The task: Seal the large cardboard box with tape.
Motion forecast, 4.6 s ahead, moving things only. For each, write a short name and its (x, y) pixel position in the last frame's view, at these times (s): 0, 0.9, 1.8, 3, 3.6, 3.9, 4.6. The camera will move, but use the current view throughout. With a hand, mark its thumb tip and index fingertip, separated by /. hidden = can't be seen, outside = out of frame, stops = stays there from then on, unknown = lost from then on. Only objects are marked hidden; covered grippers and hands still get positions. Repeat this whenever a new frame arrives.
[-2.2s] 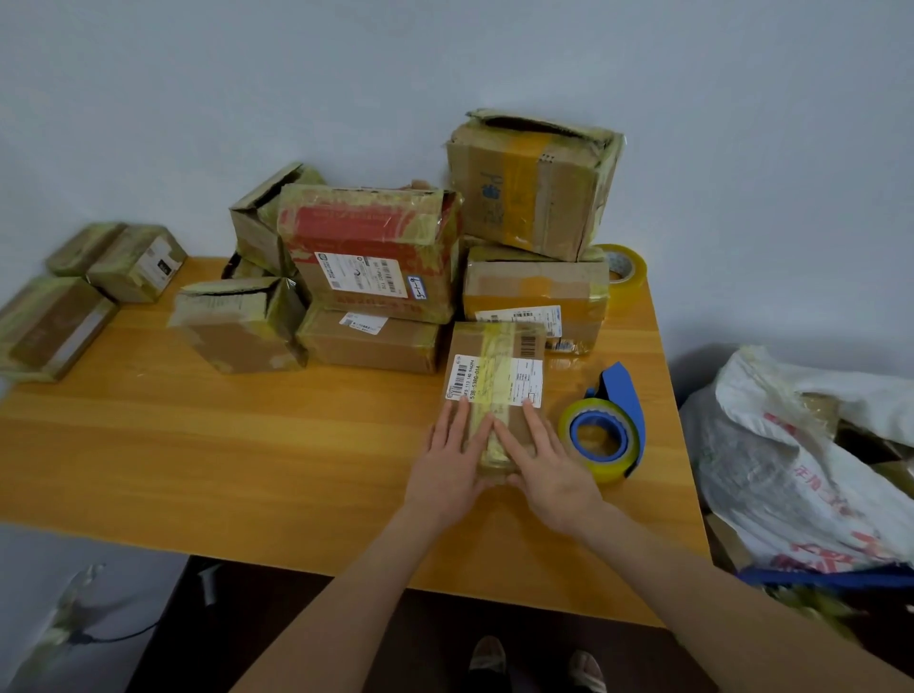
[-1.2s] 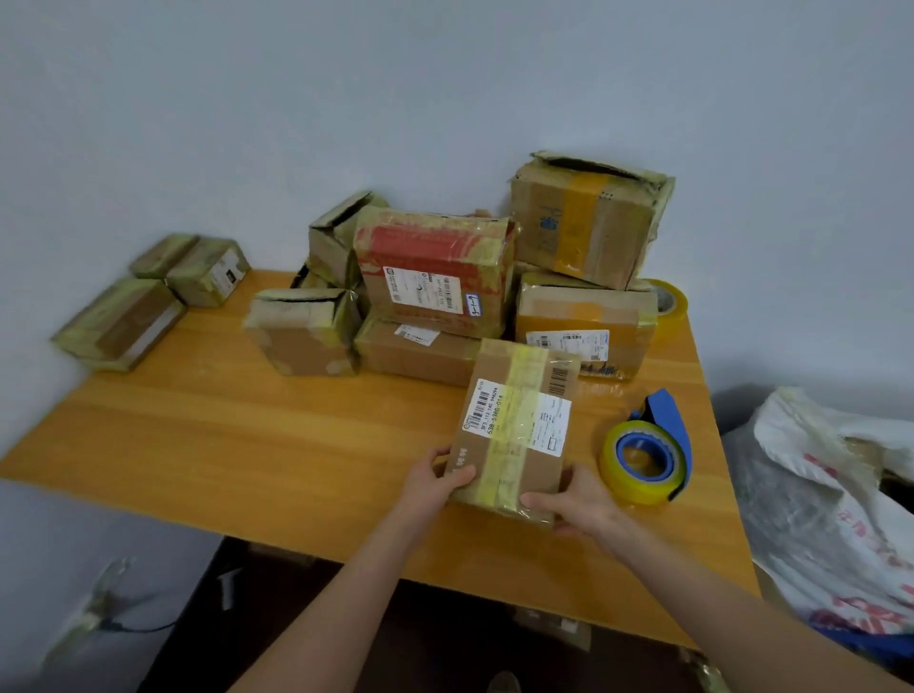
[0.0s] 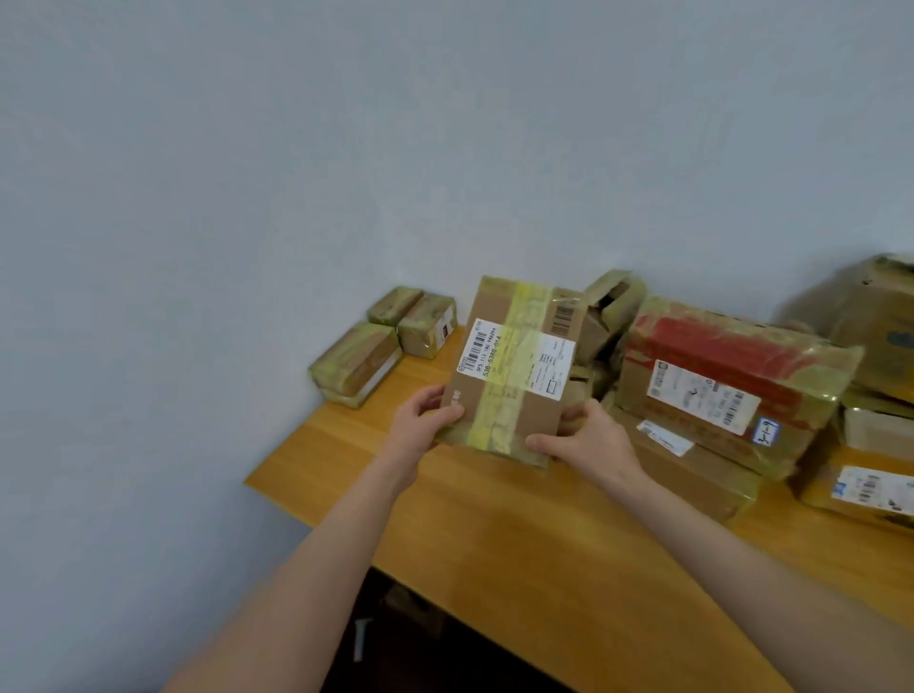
brown HUAZHU box with yellow tape and white label: (513, 370) (392, 293) (376, 298) stops
cardboard box with red top: (728, 383) (728, 383) (728, 383) (748, 369) (867, 462) (794, 467) (843, 542)
left hand: (464, 409)/(456, 389) (343, 288)/(344, 277) (451, 299)/(456, 321) (721, 293)/(672, 279) (823, 402)/(747, 383) (714, 405)/(654, 389) (757, 484)/(697, 450)
right hand: (521, 442)/(556, 421) (378, 312)/(400, 295) (468, 318)/(475, 311) (852, 376)/(863, 381) outside outside outside

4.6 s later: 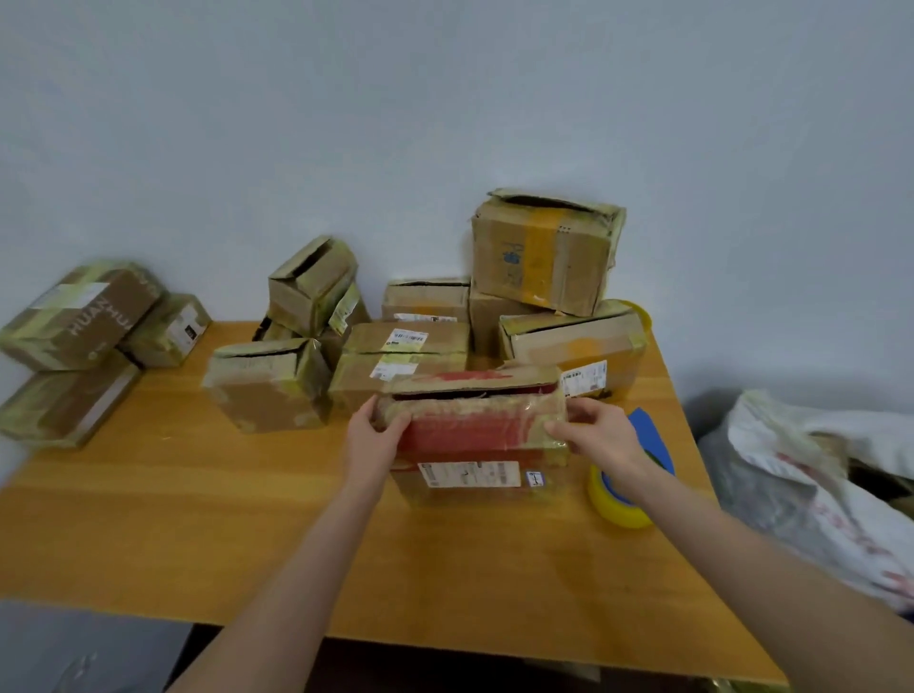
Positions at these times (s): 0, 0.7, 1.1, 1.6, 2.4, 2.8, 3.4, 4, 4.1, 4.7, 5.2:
cardboard box with red top: (474, 433) (487, 460) (490, 460) (499, 453) (489, 468) stops
blue tape dispenser with yellowish tape roll: (633, 474) (633, 474) (633, 474) (630, 473) (534, 383) (486, 405) (473, 408) (513, 409) (515, 409) (512, 411) (528, 414)
left hand: (406, 408)/(372, 392) (439, 450)/(419, 416) (447, 464)/(427, 415) (446, 459)/(430, 426) (442, 455)/(431, 444) (381, 397)/(388, 399) (398, 395)/(403, 408) (357, 428)/(356, 452) (363, 431)/(363, 453) (467, 480)/(431, 401) (462, 492)/(434, 416)
right hand: (541, 424)/(560, 403) (558, 453)/(561, 411) (556, 457)/(559, 426) (645, 484)/(671, 492) (527, 394)/(536, 354) (486, 431)/(489, 384) (474, 430)/(476, 380) (509, 428)/(505, 379) (510, 428)/(506, 380) (506, 425)/(503, 381) (526, 424)/(508, 389)

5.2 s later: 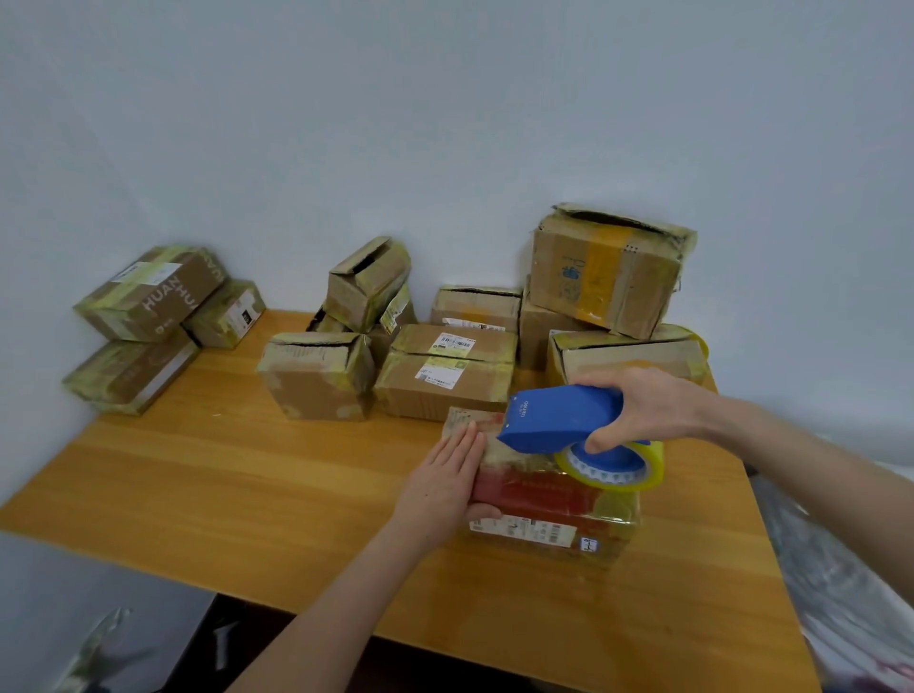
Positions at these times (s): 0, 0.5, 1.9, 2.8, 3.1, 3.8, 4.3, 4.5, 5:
cardboard box with red top: (536, 489) (540, 493) (495, 479) (498, 477) (499, 480) (508, 472) stops
blue tape dispenser with yellowish tape roll: (583, 434) (602, 442) (604, 450) (646, 477) (649, 481) (681, 510) (671, 523) (664, 516) (706, 502)
left hand: (504, 505)/(481, 425) (528, 474)/(510, 424) (518, 474)/(499, 426) (548, 477)/(534, 430) (567, 494)/(549, 438) (604, 524)/(582, 439) (596, 524)/(581, 440) (606, 528)/(588, 445) (610, 485)/(566, 428)
right hand: (585, 445)/(564, 406) (593, 450)/(573, 407) (590, 459)/(580, 407) (645, 498)/(639, 440) (649, 501)/(632, 442) (686, 536)/(661, 471) (682, 551)/(656, 489) (672, 541)/(648, 487) (686, 508)/(680, 473)

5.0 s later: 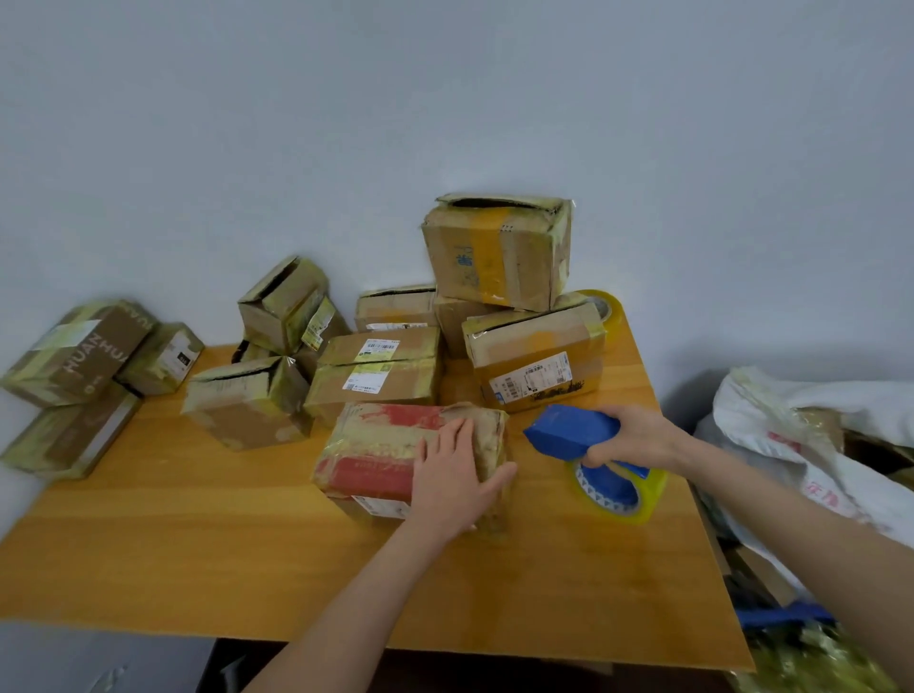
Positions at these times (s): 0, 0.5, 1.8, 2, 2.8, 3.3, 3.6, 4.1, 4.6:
cardboard box with red top: (410, 463) (409, 488) (349, 492) (349, 492) (349, 492) (349, 492) (349, 492) (347, 487) (350, 481)
blue tape dispenser with yellowish tape roll: (600, 456) (526, 412) (386, 440) (384, 483) (436, 533) (458, 518) (460, 517) (456, 520) (484, 515)
left hand: (507, 457)/(467, 411) (461, 554)/(476, 475) (325, 422)/(348, 438) (353, 455)/(364, 464) (268, 529)/(274, 552) (279, 518)/(282, 545) (298, 526)/(297, 557) (304, 536)/(303, 506) (387, 574)/(384, 498)
right hand: (579, 465)/(579, 433) (519, 420)/(527, 382) (424, 457)/(410, 407) (422, 490)/(404, 432) (458, 537)/(437, 471) (478, 532)/(457, 470) (477, 534)/(457, 473) (465, 540)/(452, 471) (508, 530)/(468, 464)

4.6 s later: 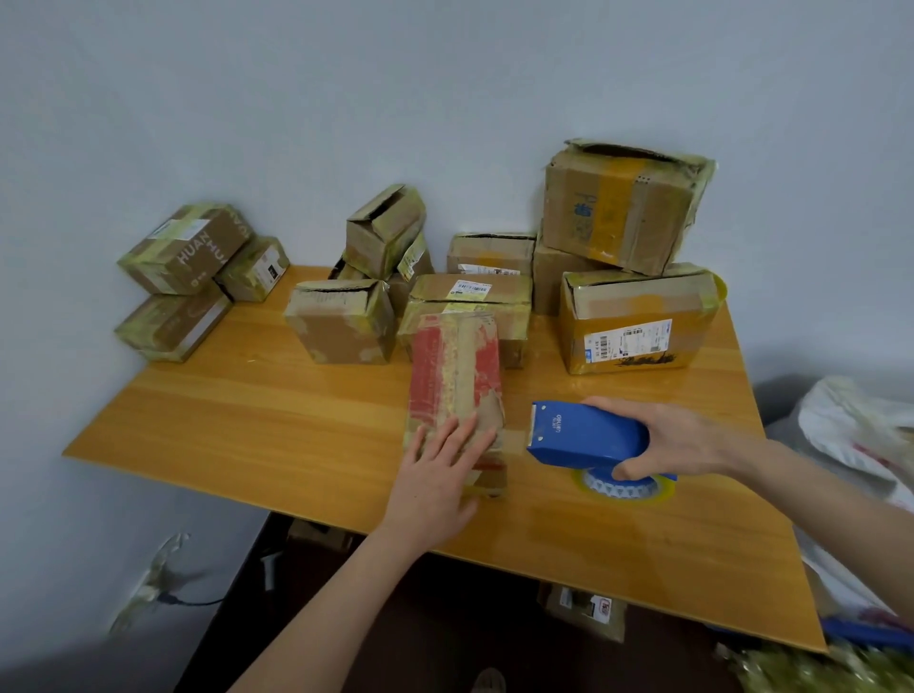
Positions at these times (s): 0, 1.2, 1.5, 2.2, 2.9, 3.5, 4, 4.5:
cardboard box with red top: (456, 399) (457, 395) (458, 397) (453, 396) (452, 400) (450, 398) (449, 398) (441, 423)
blue tape dispenser with yellowish tape roll: (601, 447) (623, 434) (616, 440) (626, 443) stops
left hand: (479, 489)/(491, 419) (488, 493)/(489, 421) (464, 444)/(440, 394) (435, 432)/(401, 404) (419, 450)/(403, 438) (434, 453)/(403, 393) (435, 420)/(399, 392) (458, 455)/(467, 384)
right hand: (609, 470)/(580, 402) (604, 424)/(621, 409) (622, 410)/(638, 429) (473, 423)/(503, 393) (486, 448)/(486, 402) (469, 452)/(488, 421) (469, 451)/(484, 422) (512, 390)/(511, 371)

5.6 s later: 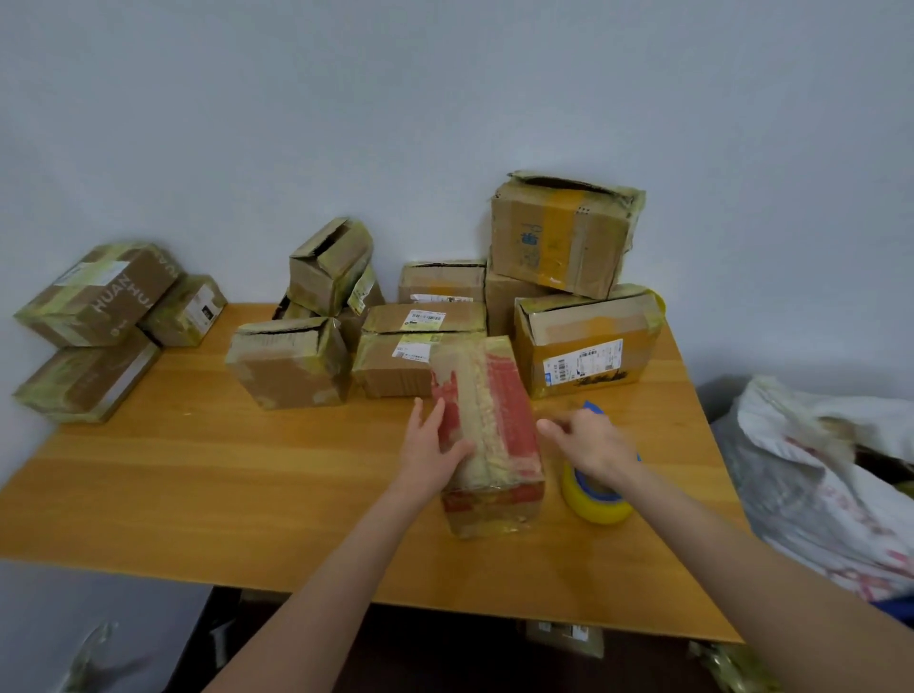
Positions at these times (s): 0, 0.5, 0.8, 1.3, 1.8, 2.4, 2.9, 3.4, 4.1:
blue tape dispenser with yellowish tape roll: (598, 474) (599, 466) (591, 472) (595, 400) (553, 456) (625, 476) (610, 486) (610, 487) (658, 489)
left hand: (474, 437)/(438, 392) (491, 494)/(451, 411) (487, 497)/(450, 413) (470, 377)/(464, 392) (463, 431)/(471, 442) (413, 458)/(416, 475) (422, 468)/(425, 485) (488, 486)/(481, 435) (513, 528)/(510, 454)
right hand: (539, 419)/(548, 435) (614, 481)/(638, 478) (604, 487)/(603, 478) (603, 430)/(593, 376) (557, 476)/(533, 410) (632, 499)/(595, 428) (615, 508)/(587, 442) (601, 504)/(582, 432) (664, 513)/(619, 440)

